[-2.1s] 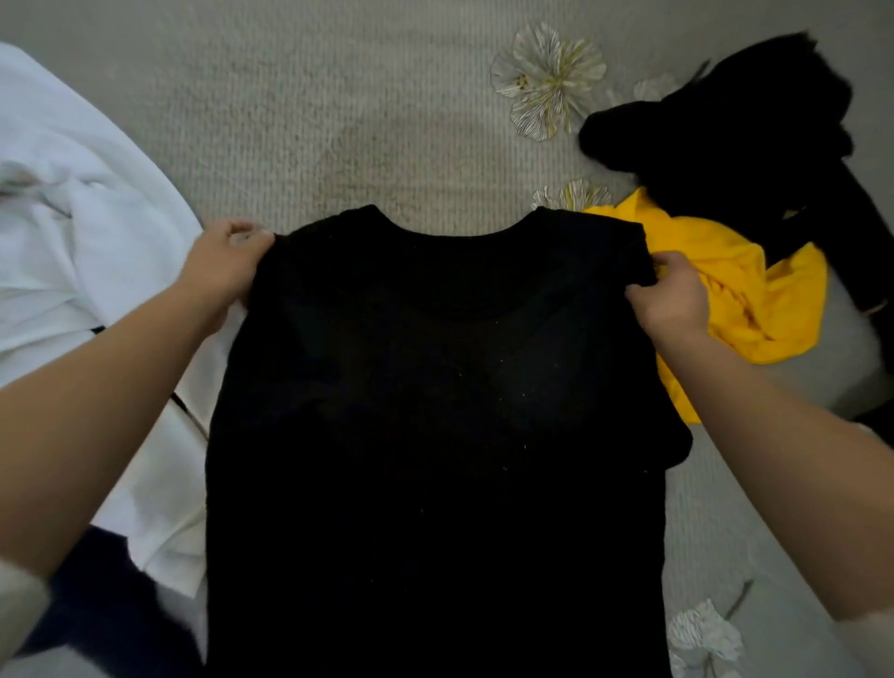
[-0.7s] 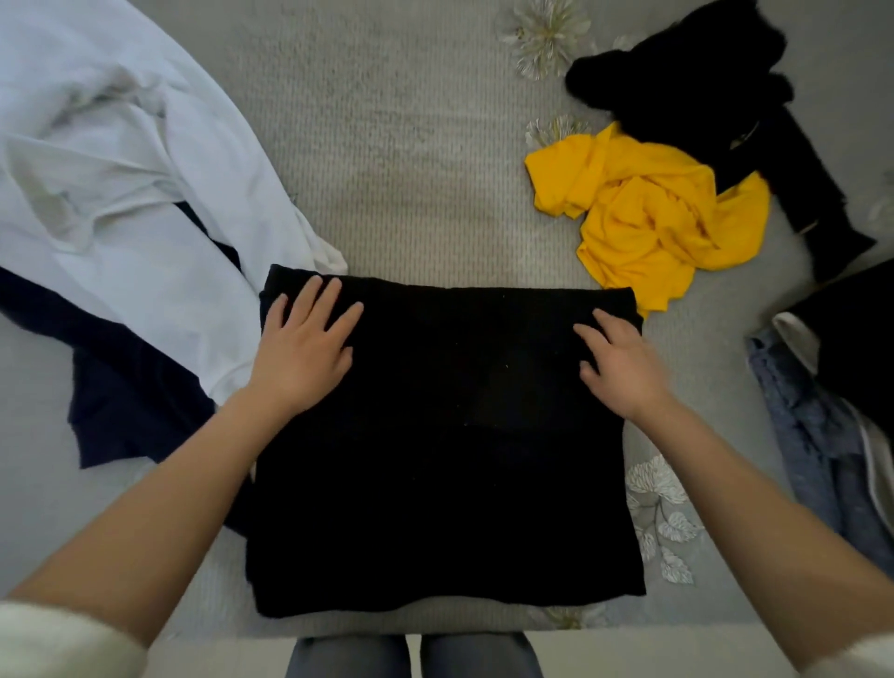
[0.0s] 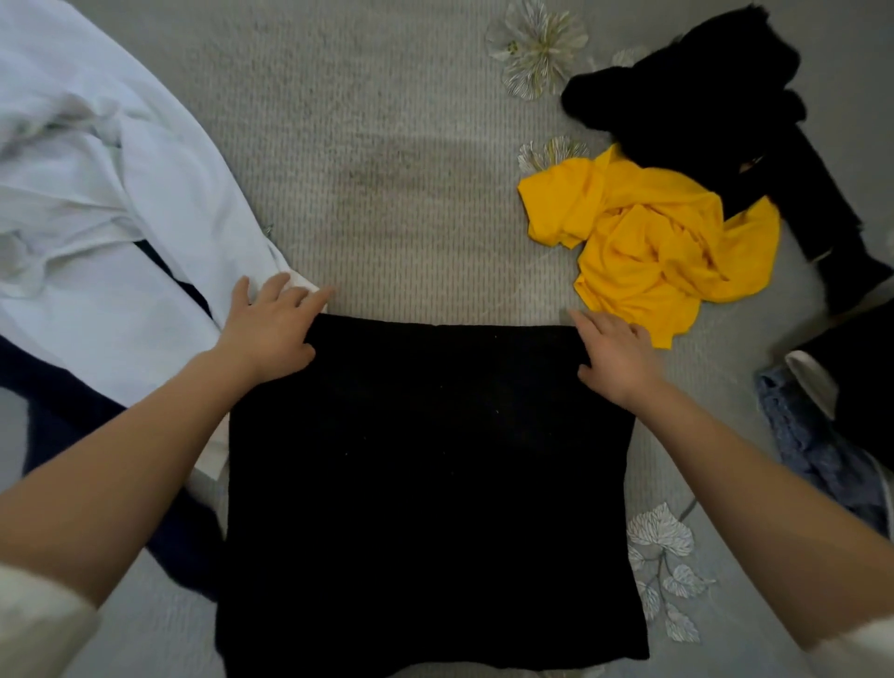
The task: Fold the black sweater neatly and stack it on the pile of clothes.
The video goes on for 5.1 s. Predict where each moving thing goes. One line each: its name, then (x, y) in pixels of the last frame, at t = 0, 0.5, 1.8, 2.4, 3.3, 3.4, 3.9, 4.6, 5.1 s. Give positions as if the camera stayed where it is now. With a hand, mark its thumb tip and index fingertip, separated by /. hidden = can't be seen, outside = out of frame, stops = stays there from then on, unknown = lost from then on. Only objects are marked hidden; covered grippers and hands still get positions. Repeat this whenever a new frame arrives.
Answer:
black crew-neck sweater: (436, 492) (435, 513) (430, 585) (437, 637) (255, 655) (279, 627) (304, 587) outside hidden
left hand: (313, 339)/(327, 277) (276, 372)/(262, 361) (353, 673)/(347, 578) (421, 651)/(424, 581) (167, 593)/(141, 539) outside/(239, 624) outside/(262, 612) outside unknown
right hand: (581, 363)/(574, 302) (633, 385)/(641, 380) (582, 576)/(629, 528) outside/(675, 586) outside/(348, 637) outside/(355, 633) outside/(376, 611) outside unknown

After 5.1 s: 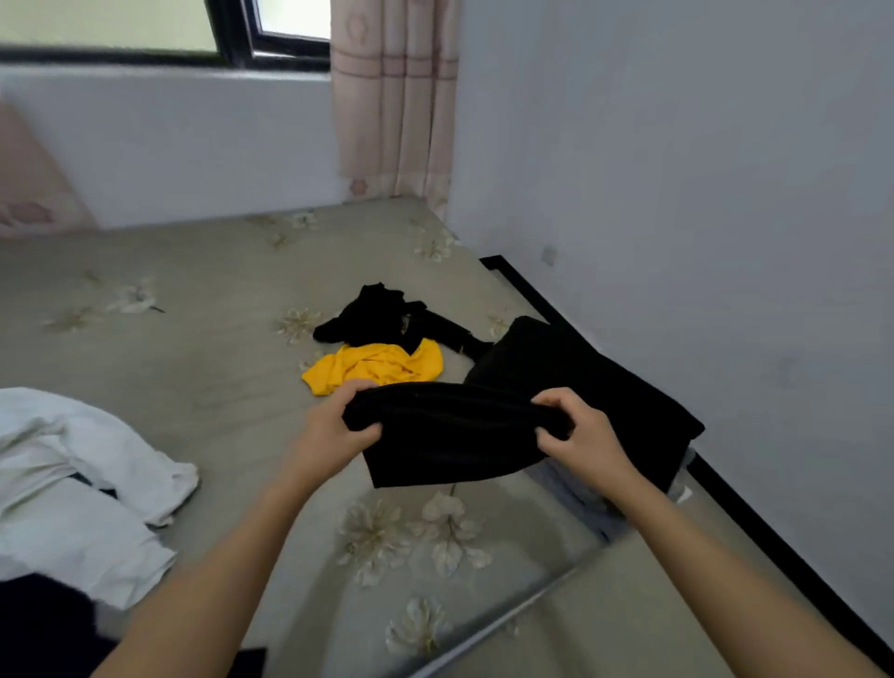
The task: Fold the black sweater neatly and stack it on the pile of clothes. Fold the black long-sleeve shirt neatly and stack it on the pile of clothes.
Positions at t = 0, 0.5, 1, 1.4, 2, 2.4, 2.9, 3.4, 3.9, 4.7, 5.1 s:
black crew-neck sweater: (455, 432) (491, 364) (500, 258) (513, 238) (499, 299) (489, 308) stops
black long-sleeve shirt with tan collar lining: (384, 319) (384, 319) (384, 319) (384, 319) (384, 319) (395, 316) (395, 305) (332, 267) (334, 421) (498, 472) (516, 506)
left hand: (377, 424)/(383, 391) (423, 357)/(434, 330) (452, 248)/(448, 235) (473, 232)/(473, 221) (410, 323)/(394, 298) (382, 304)/(379, 302) (375, 259)/(387, 245) (300, 144)/(331, 119) (274, 321)/(295, 317) (444, 431)/(439, 424) (494, 361)/(507, 323)
right hand: (533, 430)/(528, 407) (552, 361)/(551, 343) (546, 254)/(542, 245) (538, 243)/(539, 238) (489, 315)/(490, 319) (453, 306)/(450, 304) (428, 267)/(427, 264) (423, 127)/(443, 124) (426, 252)/(433, 250) (534, 260)/(558, 250) (544, 294)/(621, 295)

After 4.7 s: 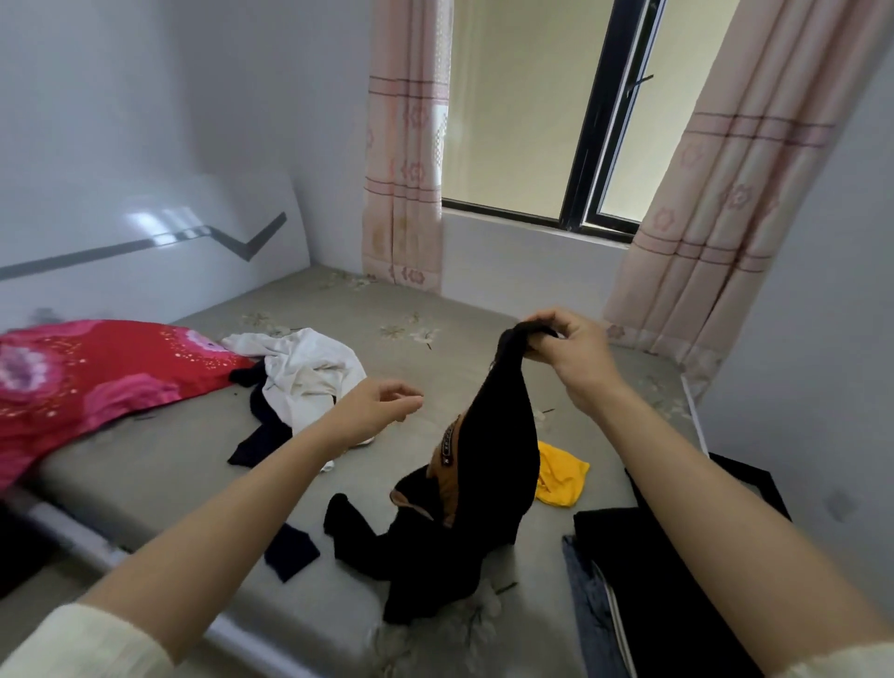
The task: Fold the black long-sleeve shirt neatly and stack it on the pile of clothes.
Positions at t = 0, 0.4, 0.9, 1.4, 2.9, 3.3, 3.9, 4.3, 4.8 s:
black long-sleeve shirt with tan collar lining: (468, 496) (459, 506) (364, 425) (339, 384) (363, 432) (414, 451) (408, 509) (415, 459) (413, 485)
left hand: (422, 398)/(428, 401) (446, 359)/(458, 341) (356, 248)/(351, 241) (305, 210)/(301, 200) (308, 260)/(297, 252) (407, 335)/(397, 321) (318, 541)/(294, 525) (306, 421)/(303, 413) (312, 476)/(305, 463)
right hand: (523, 339)/(518, 328) (466, 326)/(460, 317) (388, 400)/(414, 395) (348, 430)/(393, 380) (490, 297)/(465, 277) (486, 341)/(512, 335) (431, 593)/(446, 595) (558, 505)/(559, 508) (371, 530)/(377, 540)

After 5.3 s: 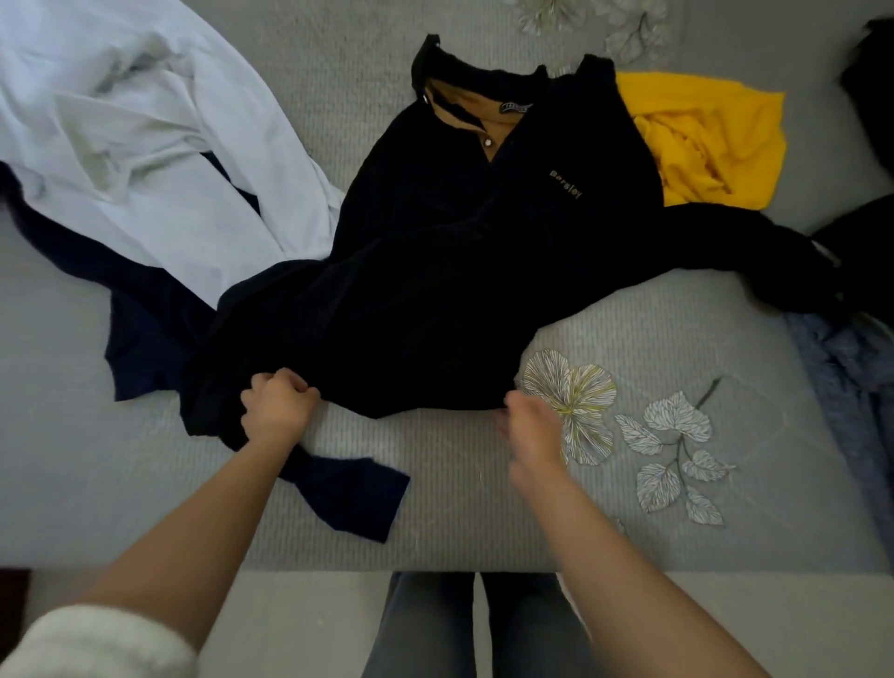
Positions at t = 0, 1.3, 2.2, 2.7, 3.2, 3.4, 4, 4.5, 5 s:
black long-sleeve shirt with tan collar lining: (461, 259) (499, 301) (507, 337) (512, 352) (505, 346) (502, 348) (503, 317) (506, 269) (504, 262)
left hand: (313, 385)/(301, 385) (361, 481)/(344, 460) (387, 540)/(383, 507) (316, 574)/(316, 561) (392, 541)/(379, 542) (385, 421)/(379, 409) (424, 142)/(394, 147) (507, 60)/(498, 67) (455, 150)/(447, 145)
right hand: (505, 402)/(507, 406) (580, 484)/(591, 498) (601, 507)/(602, 480) (737, 570)/(727, 569) (649, 526)/(639, 503) (651, 435)/(644, 417) (599, 150)/(603, 129) (555, 66)/(559, 62) (578, 100)/(586, 52)

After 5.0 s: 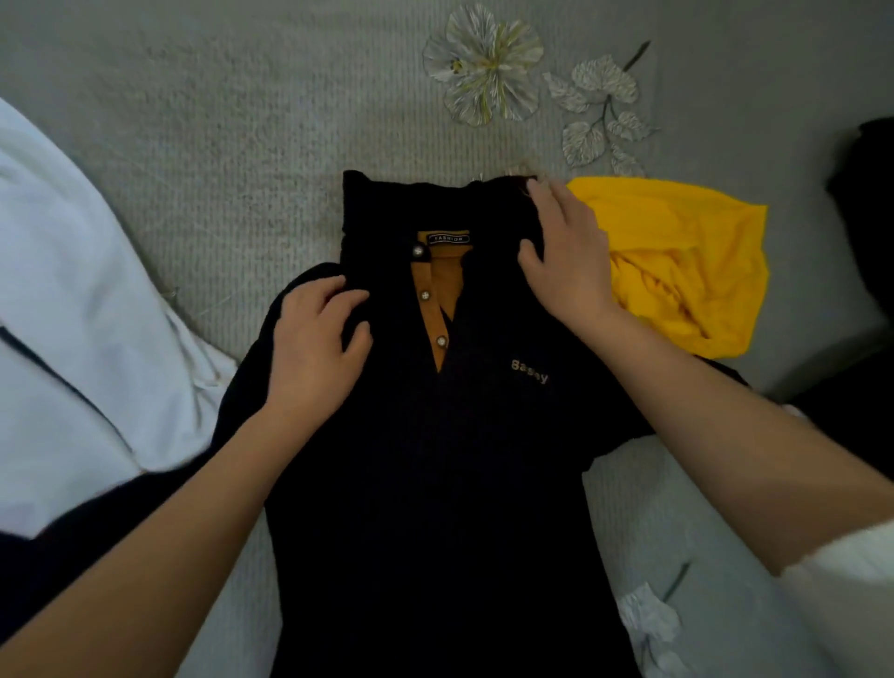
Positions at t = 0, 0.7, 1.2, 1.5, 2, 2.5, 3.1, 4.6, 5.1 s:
black long-sleeve shirt with tan collar lining: (436, 454) (432, 487) (457, 524) (435, 482) (459, 512) (460, 524) (461, 566) (459, 539) (370, 631)
left hand: (365, 319)/(358, 296) (446, 495)/(432, 444) (531, 517)/(518, 473) (507, 523)/(490, 484) (510, 509)/(495, 473) (381, 513)/(420, 522) (221, 599)/(236, 598) outside outside
right hand: (527, 239)/(536, 177) (749, 487)/(768, 473) outside outside outside (610, 542)/(594, 516) (598, 498)/(627, 450) (421, 627)/(413, 574) (229, 670)/(235, 600)

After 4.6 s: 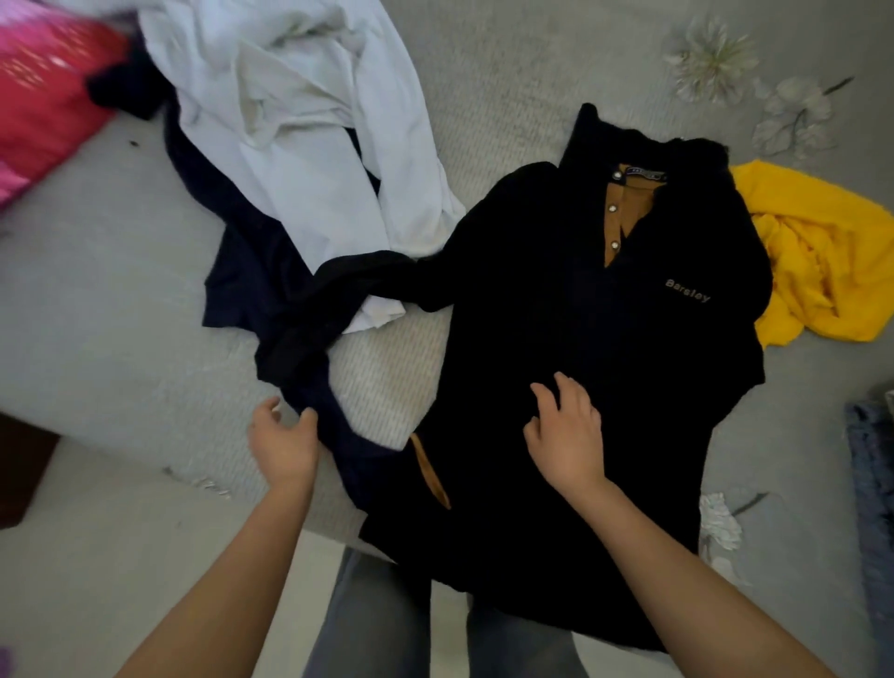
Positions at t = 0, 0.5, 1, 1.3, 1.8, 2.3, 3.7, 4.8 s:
black long-sleeve shirt with tan collar lining: (587, 377) (548, 363) (521, 361) (551, 376) (576, 387) (578, 393) (620, 334) (569, 439)
left hand: (311, 405)/(276, 395) (235, 317)/(231, 322) (190, 258)/(160, 231) (504, 314)/(501, 268) (471, 421)/(466, 401) (450, 334)/(445, 317) (543, 188)/(569, 169) (487, 396)/(511, 388)
right hand: (535, 432)/(539, 396) (421, 381)/(431, 345) (364, 313)/(378, 279) (612, 395)/(610, 381) (624, 502)/(647, 490) (729, 457)/(734, 451) (747, 270)/(762, 266) (691, 443)/(681, 423)

